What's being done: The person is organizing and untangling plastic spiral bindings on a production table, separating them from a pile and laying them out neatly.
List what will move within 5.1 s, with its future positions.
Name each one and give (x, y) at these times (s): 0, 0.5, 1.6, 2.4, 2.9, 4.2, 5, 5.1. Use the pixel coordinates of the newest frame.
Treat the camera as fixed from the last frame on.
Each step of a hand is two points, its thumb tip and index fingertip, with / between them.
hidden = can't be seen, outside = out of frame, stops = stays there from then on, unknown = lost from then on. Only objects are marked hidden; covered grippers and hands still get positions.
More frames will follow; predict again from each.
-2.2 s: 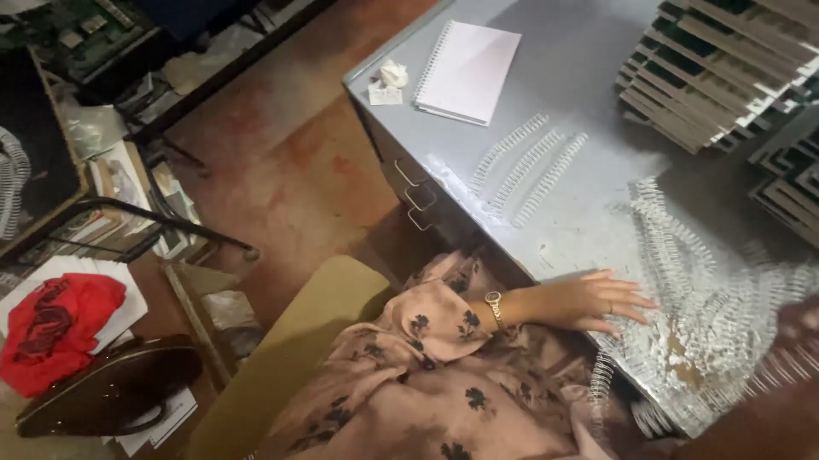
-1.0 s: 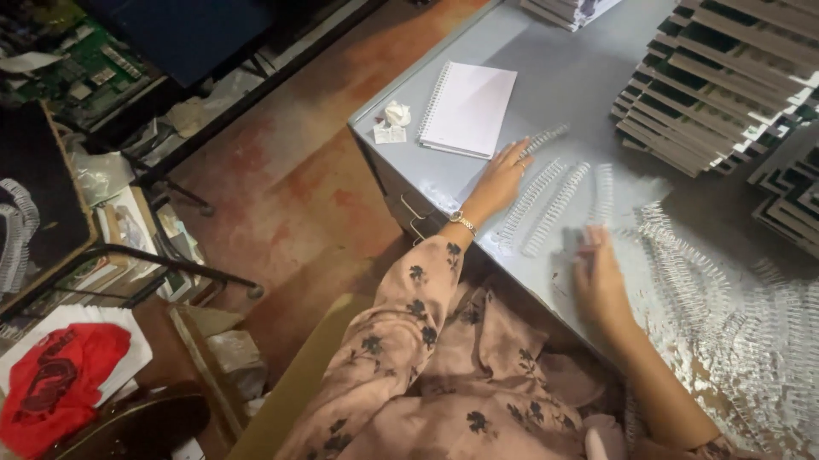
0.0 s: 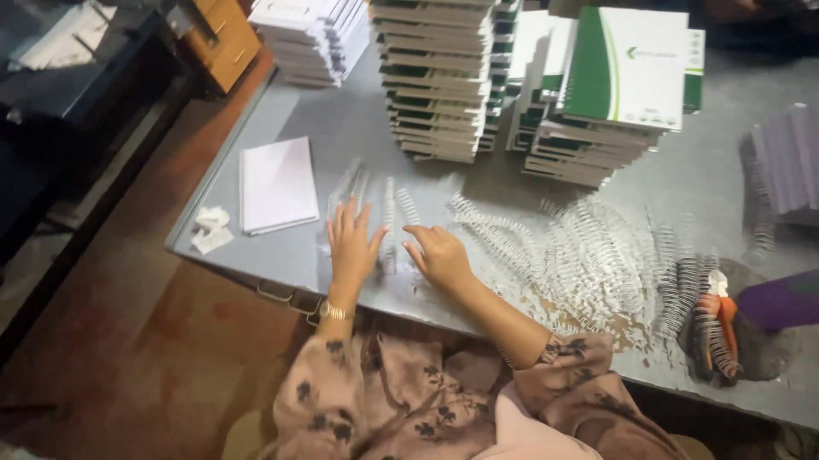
tangled white spiral binding coils: (503, 364) (503, 364) (501, 297) (532, 293) (528, 295) (520, 297) (510, 294) (510, 293)
left hand: (387, 232)/(370, 207) (469, 306)/(450, 291) (499, 275)/(492, 254) (525, 288)/(524, 280) (528, 292)/(525, 290) (512, 282)/(512, 283) (504, 288)/(504, 285) (501, 289)/(503, 287)
right hand: (404, 244)/(404, 229) (469, 208)/(436, 200) (498, 301)/(511, 279) (541, 286)/(539, 295) (543, 290)/(550, 281) (539, 284)/(539, 298) (519, 301)/(520, 294) (518, 303)/(517, 298)

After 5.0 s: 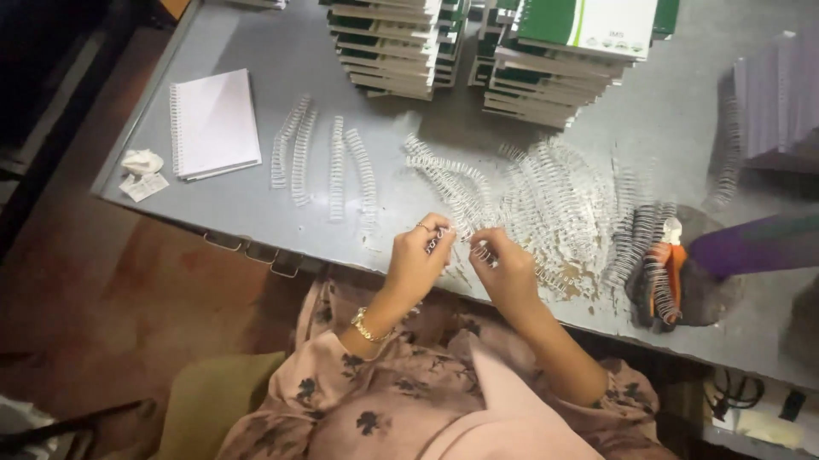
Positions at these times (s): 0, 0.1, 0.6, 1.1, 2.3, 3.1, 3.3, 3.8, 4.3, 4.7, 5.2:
tangled white spiral binding coils: (458, 243) (458, 242) (461, 240) (464, 244) (475, 259) (472, 258) (473, 257) (466, 254) (475, 251) (481, 249) (482, 255)
left hand: (452, 236)/(452, 233) (449, 238)/(451, 235) (445, 237)/(448, 233) (454, 246)/(453, 240) (463, 261)/(458, 262) (462, 260)/(450, 264) (461, 260)/(452, 257) (448, 254)/(459, 234) (455, 251)/(459, 239) (457, 253)/(460, 242) (458, 264)/(471, 238)
right hand: (471, 250)/(470, 243) (470, 253)/(466, 247) (466, 260)/(486, 240) (466, 264)/(472, 245) (475, 281)/(485, 255) (470, 279)/(492, 259) (477, 280)/(496, 274) (469, 278)/(483, 250) (481, 265)/(483, 238) (494, 264)/(490, 236) (505, 252)/(499, 235)

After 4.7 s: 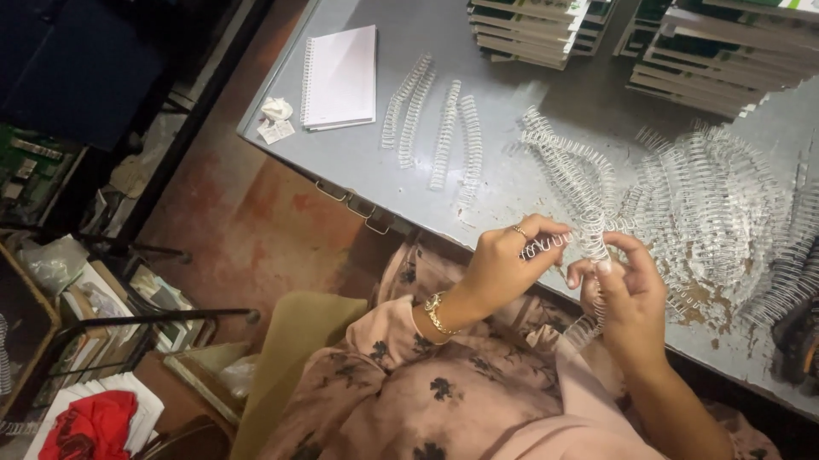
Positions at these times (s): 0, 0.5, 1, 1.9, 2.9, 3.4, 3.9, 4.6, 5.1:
tangled white spiral binding coils: (590, 245) (589, 252) (589, 251) (601, 257) (616, 267) (613, 264) (598, 280) (610, 282) (601, 279)
left hand: (560, 244)/(567, 234) (559, 257)/(580, 231) (574, 251)/(586, 227) (576, 261)/(581, 243) (589, 271)/(594, 257) (582, 278)/(603, 241) (585, 272)/(596, 245) (590, 285)/(607, 262) (589, 273)/(611, 280)
right hand: (601, 265)/(603, 232) (619, 254)/(614, 233) (597, 269)/(595, 247) (599, 262)/(595, 262) (634, 260)/(638, 260) (623, 264)/(641, 266) (627, 272)/(638, 270) (635, 269)/(651, 273) (624, 268)/(647, 278)

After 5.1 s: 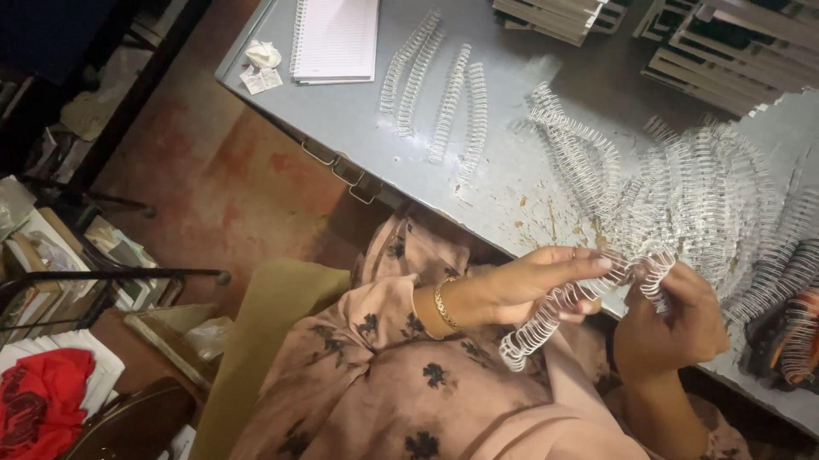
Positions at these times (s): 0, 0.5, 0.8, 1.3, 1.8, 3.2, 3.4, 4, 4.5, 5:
tangled white spiral binding coils: (612, 275) (615, 268) (623, 265) (620, 270) (616, 284) (612, 250) (617, 253) (616, 255) (611, 251) (620, 250)
left hand: (604, 268)/(623, 276) (602, 263)/(617, 267) (610, 271)/(611, 254) (601, 266)/(619, 257) (608, 276)/(626, 267) (606, 263)/(605, 237) (606, 264)/(602, 251) (600, 250)/(584, 257) (586, 242)/(592, 247) (600, 248)/(601, 232)
right hand: (637, 265)/(657, 276) (636, 259)/(654, 272) (640, 263)/(650, 276) (656, 272)/(666, 283) (652, 287)/(656, 286) (620, 236)/(635, 238) (623, 238)/(642, 242) (640, 245)/(640, 248) (627, 248)/(637, 259) (632, 239)/(642, 252)

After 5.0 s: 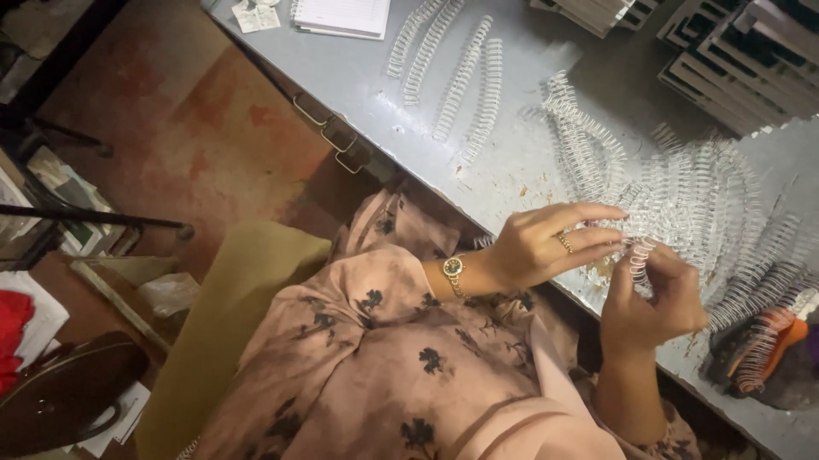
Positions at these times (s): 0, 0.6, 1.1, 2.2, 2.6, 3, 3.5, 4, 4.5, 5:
left hand: (616, 248)/(620, 232) (621, 250)/(624, 238) (625, 269)/(629, 252) (624, 265)/(617, 259) (621, 269)/(613, 260) (619, 263)/(609, 254) (618, 258)/(611, 257) (626, 271)/(616, 267) (619, 261)/(608, 257) (624, 266)/(618, 263)
right hand: (641, 242)/(648, 256) (648, 238)/(657, 259) (657, 252)/(669, 253) (663, 258)/(667, 282) (658, 247)/(668, 250) (656, 240)/(664, 235) (652, 259)/(662, 265) (676, 266)/(678, 273) (644, 251)/(646, 246) (646, 254)/(653, 261)

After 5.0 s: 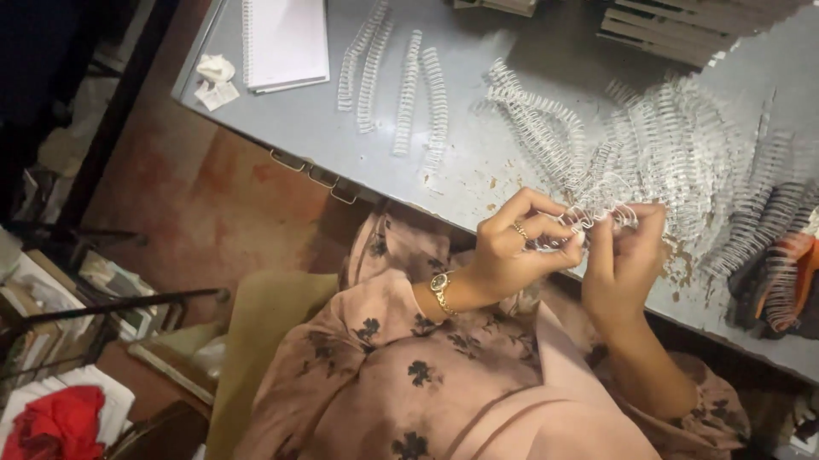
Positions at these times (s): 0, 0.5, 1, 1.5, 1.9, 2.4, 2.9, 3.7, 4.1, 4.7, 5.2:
tangled white spiral binding coils: (589, 222) (561, 239) (556, 229) (565, 229) (547, 229) (569, 227) (568, 217) (570, 219) (550, 220) (563, 249) (569, 253)
left hand: (576, 234)/(568, 233) (573, 227)/(566, 225) (558, 225)/(549, 219) (560, 226)/(560, 227) (552, 211)/(555, 214) (554, 211)/(569, 212) (559, 227)/(556, 180) (545, 210)/(565, 200) (520, 212)/(548, 209) (544, 244)/(555, 237) (552, 228)/(559, 223)
right hand: (607, 215)/(616, 221) (594, 220)/(593, 209) (581, 219)/(577, 216) (586, 229)/(593, 218) (587, 217)/(593, 206) (606, 208)/(607, 207) (598, 211)/(607, 214) (592, 214)/(602, 217) (559, 233)/(575, 223) (562, 246)/(557, 241) (586, 257)/(549, 253)

